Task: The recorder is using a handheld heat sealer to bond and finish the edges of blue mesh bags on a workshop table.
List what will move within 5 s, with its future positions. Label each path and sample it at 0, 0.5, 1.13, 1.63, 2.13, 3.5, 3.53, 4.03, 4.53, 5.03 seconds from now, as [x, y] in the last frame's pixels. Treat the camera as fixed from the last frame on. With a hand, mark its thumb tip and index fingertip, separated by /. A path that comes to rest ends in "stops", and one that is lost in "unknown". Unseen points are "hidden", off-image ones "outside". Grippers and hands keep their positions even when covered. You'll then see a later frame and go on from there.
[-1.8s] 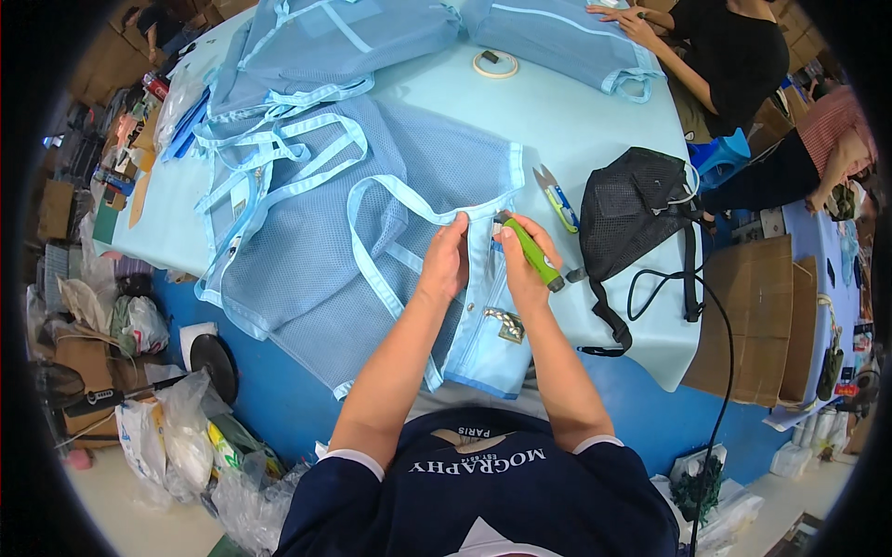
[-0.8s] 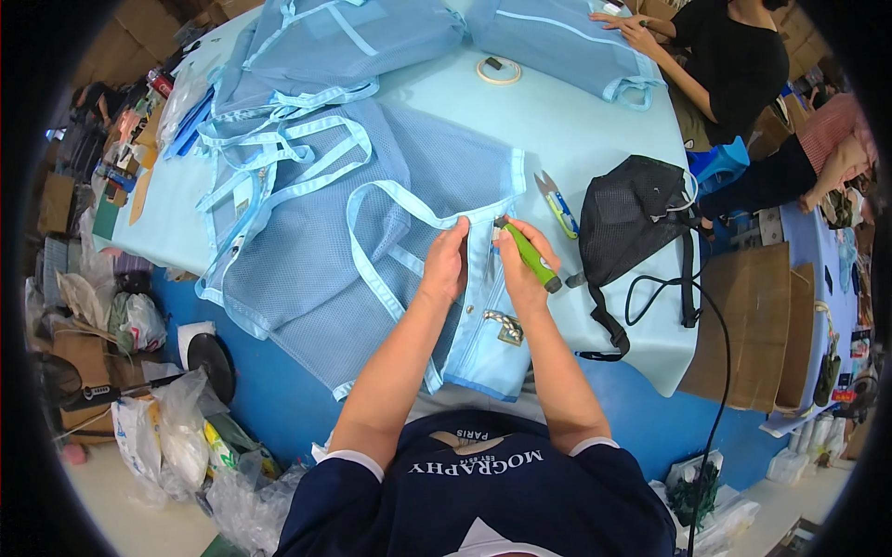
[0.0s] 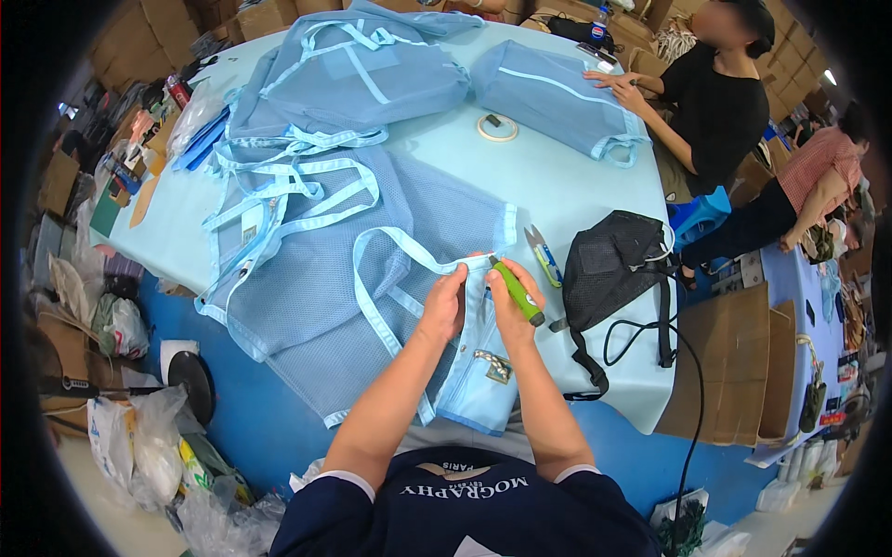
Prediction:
green handheld heat sealer: [519, 292] [518, 294] [521, 291] [521, 292] [518, 298] [518, 296] [518, 296] [519, 299] [519, 286] [547, 300]
right hand: [495, 275]/[503, 262] [496, 276]/[504, 263] [499, 272]/[508, 261] [497, 273]/[506, 262] [498, 281]/[502, 269] [492, 281]/[498, 269] [492, 281]/[498, 269] [497, 282]/[503, 269] [494, 267]/[503, 257] [532, 280]/[545, 265]

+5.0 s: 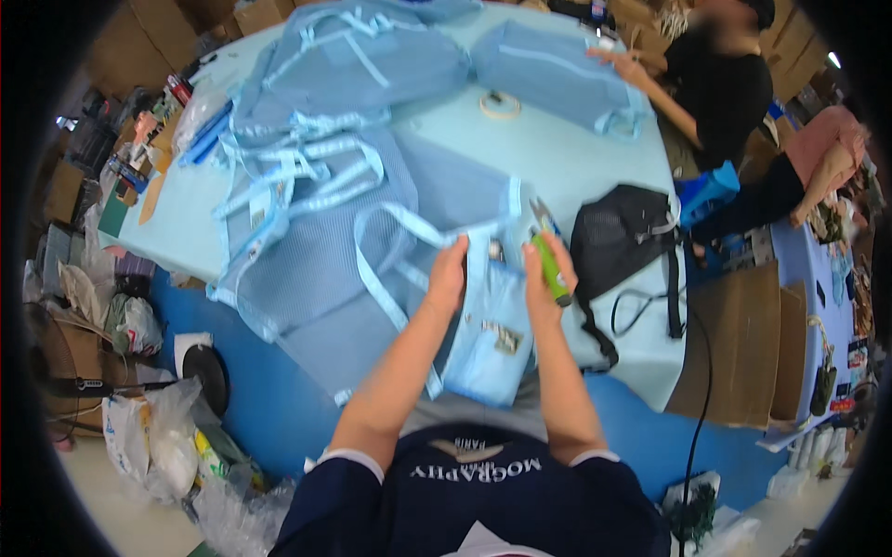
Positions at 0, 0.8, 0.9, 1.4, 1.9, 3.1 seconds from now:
green handheld heat sealer: [551, 269] [569, 368] [564, 367] [554, 359] [573, 360] [583, 392]
blue mesh bag with zipper pouch: [471, 281] [399, 265] [399, 251] [432, 269] [428, 272] [413, 271]
left hand: [465, 236]/[484, 243] [309, 123]/[310, 145] [318, 100]/[315, 122] [368, 172]/[349, 190] [537, 373]/[525, 358] [470, 380]/[478, 363]
right hand: [534, 249]/[547, 235] [555, 348]/[572, 329] [552, 347]/[570, 327] [548, 340]/[567, 322] [564, 339]/[582, 320] [579, 366]/[593, 352]

